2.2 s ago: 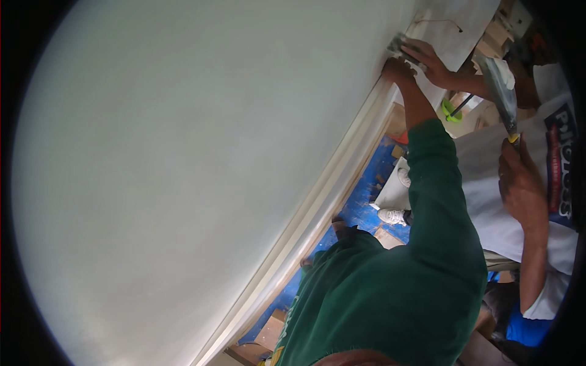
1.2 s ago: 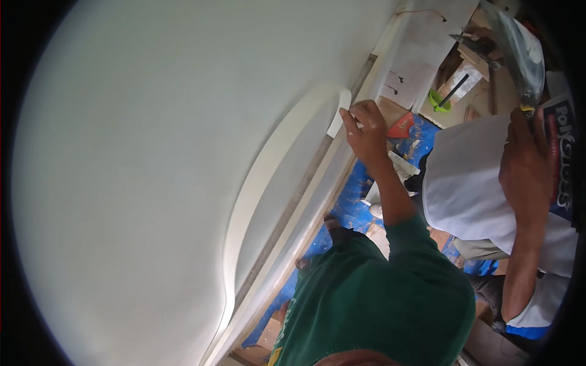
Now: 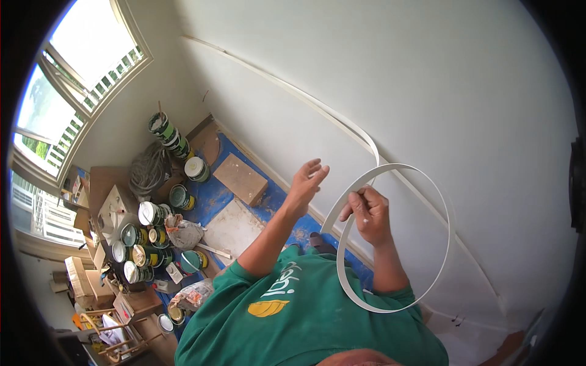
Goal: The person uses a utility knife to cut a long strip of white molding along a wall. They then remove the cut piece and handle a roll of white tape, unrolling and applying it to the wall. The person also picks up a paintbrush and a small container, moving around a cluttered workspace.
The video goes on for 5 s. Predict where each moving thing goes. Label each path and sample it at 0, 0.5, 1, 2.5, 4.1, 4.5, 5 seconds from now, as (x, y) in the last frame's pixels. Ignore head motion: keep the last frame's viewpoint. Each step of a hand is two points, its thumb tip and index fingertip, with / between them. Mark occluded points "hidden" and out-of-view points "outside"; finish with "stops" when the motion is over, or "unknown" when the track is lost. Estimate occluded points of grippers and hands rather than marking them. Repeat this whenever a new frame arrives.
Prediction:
long flexible white edging strip: (447, 220) (479, 149) (288, 352) (184, 297) (137, 255) (154, 264) (142, 251)
left hand: (325, 166)/(324, 164) (340, 157)/(348, 154) outside (171, 249)/(169, 248) (163, 264)/(166, 259) (171, 267)/(173, 261) (173, 276)/(179, 271)
right hand: (355, 195)/(353, 202) (347, 147)/(340, 152) (263, 177)/(257, 181) (158, 231)/(158, 229) (119, 226)/(127, 241) (166, 275)/(179, 272) (156, 270)/(164, 269)

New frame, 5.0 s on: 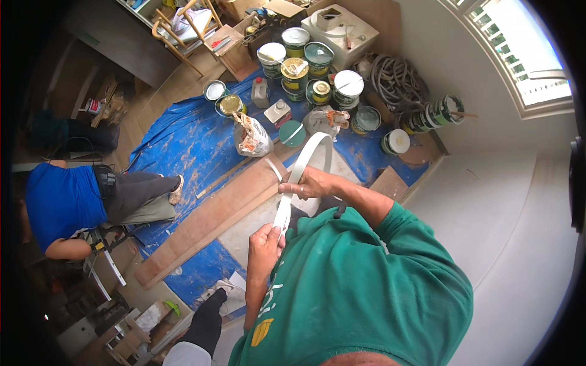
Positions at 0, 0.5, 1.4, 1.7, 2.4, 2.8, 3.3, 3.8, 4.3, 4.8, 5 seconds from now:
long flexible white edging strip: (307, 156) (317, 202) (316, 131) (319, 153) (286, 203) (317, 184) (316, 168) (284, 111) (286, 93) (246, 140) (184, 222)
left hand: (278, 227)/(285, 233) (253, 295)/(260, 297) (276, 193)/(282, 192) (272, 209)/(278, 216) (213, 289)/(217, 290) (249, 251)/(250, 254) (268, 232)/(268, 236) (267, 142)/(258, 135) (271, 114)/(265, 112) (255, 161)/(254, 166) (212, 234)/(208, 239)
right hand: (282, 188)/(285, 189) (356, 123)/(354, 129) (281, 165)/(278, 172) (287, 169)/(284, 176) (339, 125)/(340, 131) (365, 108)/(381, 97) (342, 111)/(335, 110) (277, 135)/(274, 131) (319, 112)/(315, 112) (368, 56)/(367, 61) (371, 59)/(368, 61)

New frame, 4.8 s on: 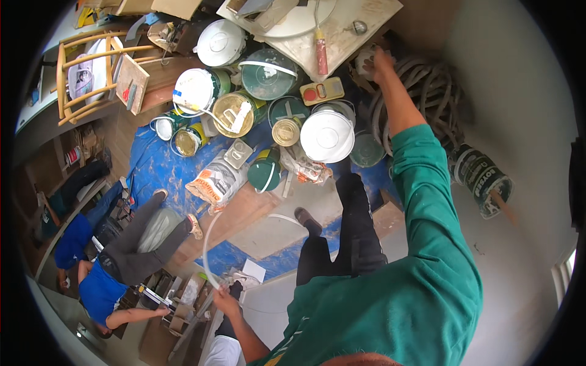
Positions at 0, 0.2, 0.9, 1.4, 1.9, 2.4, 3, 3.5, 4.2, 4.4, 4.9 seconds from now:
long flexible white edging strip: (206, 252) (195, 340) (225, 327) (239, 328) (229, 353) (182, 335) (166, 316) (153, 302) (137, 286) (126, 271) (99, 251)
glass bottle of amber liquid: hidden hidden (394, 94) (199, 261) (160, 294) (129, 282) (125, 263) (116, 276) (105, 267) (99, 253) (84, 243)
left hand: (220, 291)/(221, 288) (213, 345)/(212, 341) (238, 326)/(248, 323) (242, 332)/(251, 327) (231, 352)/(234, 349) (193, 339)/(197, 337) (175, 321)/(180, 322) (162, 309)/(165, 306) (147, 293)/(147, 293) (136, 279)/(136, 279) (106, 257)/(108, 256)
right hand: (377, 46)/(374, 50) (383, 37)/(378, 37) (398, 115)/(386, 101) (194, 263)/(198, 259) (158, 296)/(158, 291) (124, 284)/(126, 277) (123, 264)/(125, 261) (112, 275)/(115, 276) (102, 266)/(105, 266) (98, 254)/(100, 253) (81, 242)/(84, 242)

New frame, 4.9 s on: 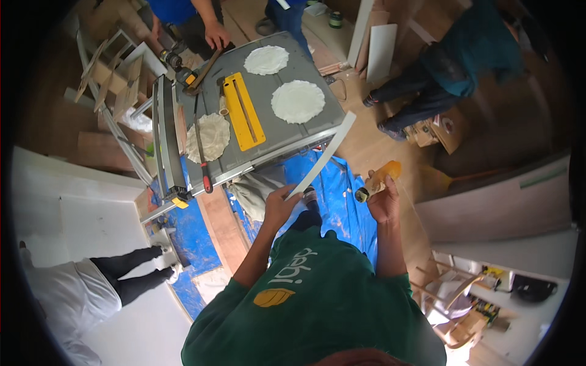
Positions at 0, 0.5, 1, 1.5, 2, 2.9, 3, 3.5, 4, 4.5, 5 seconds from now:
long flexible white edging strip: (320, 163) (331, 107) (266, 154) (250, 176) (219, 228) (360, 304) (371, 322) (318, 321) (351, 359) outside (301, 348)
glass bottle of amber liquid: (379, 180) (381, 126) (325, 105) (268, 84) (242, 191) (268, 215) (264, 212) (265, 246) (311, 344) (314, 363) (317, 364)
round white cloth rag: (298, 102) (298, 102) (298, 102) (253, 87) (260, 88) stops
left hand: (301, 196)/(297, 187) (318, 137)/(312, 136) (291, 187)/(284, 190) (274, 203)/(267, 205) (238, 217)/(237, 218) (366, 355)/(365, 351) outside (322, 323)/(324, 327) (324, 334)/(319, 343) (314, 357)/(316, 360) (309, 355)/(312, 356)
right hand: (390, 178)/(379, 170) (388, 119)/(377, 115) (326, 100)/(315, 103) (272, 74)/(263, 82) (234, 178)/(234, 192) (255, 213)/(262, 221) (252, 211)/(258, 219) (253, 246)/(264, 252) (307, 351)/(315, 347) outside/(312, 364) (278, 291)/(278, 288)

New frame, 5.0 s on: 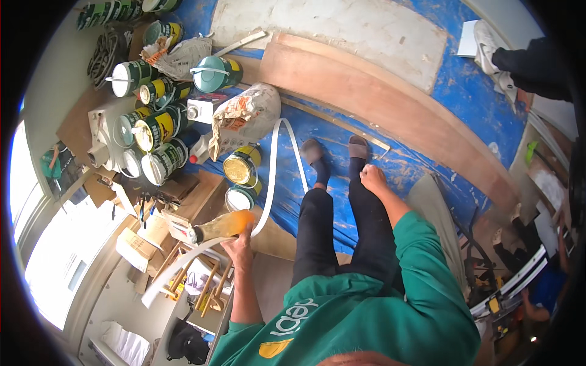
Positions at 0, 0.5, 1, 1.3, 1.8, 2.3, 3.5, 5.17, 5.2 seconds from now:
long flexible white edging strip: (268, 201) (263, 211) (234, 209) (255, 157) (271, 157) (250, 153) (200, 248) (462, 317) (464, 317)
glass bottle of amber liquid: (223, 227) (209, 230) (187, 230) (209, 196) (240, 182) (217, 193) (318, 238) (439, 325) (440, 325)
short white wooden stick: (241, 43) (241, 43) (241, 43) (241, 43) (240, 45) (253, 47) (430, 285) (440, 337) (440, 337)
left hand: (248, 219)/(241, 216) (230, 223)/(230, 224) (203, 221)/(207, 220) (222, 186)/(227, 188) (249, 170)/(256, 172) (227, 177)/(234, 179) (317, 267)/(309, 242) (425, 335)/(433, 321) (426, 335)/(434, 322)
right hand: (360, 171)/(363, 172) (372, 158)/(373, 159) (361, 94)/(365, 93) (292, 57)/(296, 54) (263, 39)/(259, 33) (292, 34)/(291, 34) (390, 299)/(402, 297) (436, 330)/(436, 319) (436, 330)/(437, 319)

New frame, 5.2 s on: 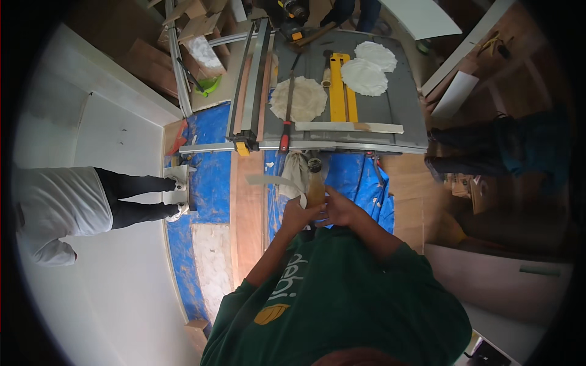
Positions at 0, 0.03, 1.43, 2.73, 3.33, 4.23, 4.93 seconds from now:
long flexible white edging strip: (279, 181) (279, 177) (261, 119) (353, 116) (350, 133) (281, 240) (188, 265)
glass bottle of amber liquid: (315, 185) (315, 184) (356, 188) (403, 192) (410, 180) (373, 161) (282, 189)
short white wooden stick: (348, 127) (348, 127) (348, 127) (348, 127) (371, 134) (241, 204) (189, 230)
left hand: (323, 209)/(314, 199) (323, 208)/(313, 198) (297, 151)/(290, 144) (322, 139)/(320, 122) (313, 144)/(316, 131) (258, 255)/(248, 251) (213, 272)/(207, 270)
right hand: (323, 184)/(308, 201) (323, 183)/(307, 200) (368, 175)/(359, 173) (417, 186)/(409, 183) (423, 175)/(416, 173) (382, 147)/(372, 148) (290, 173)/(280, 173)

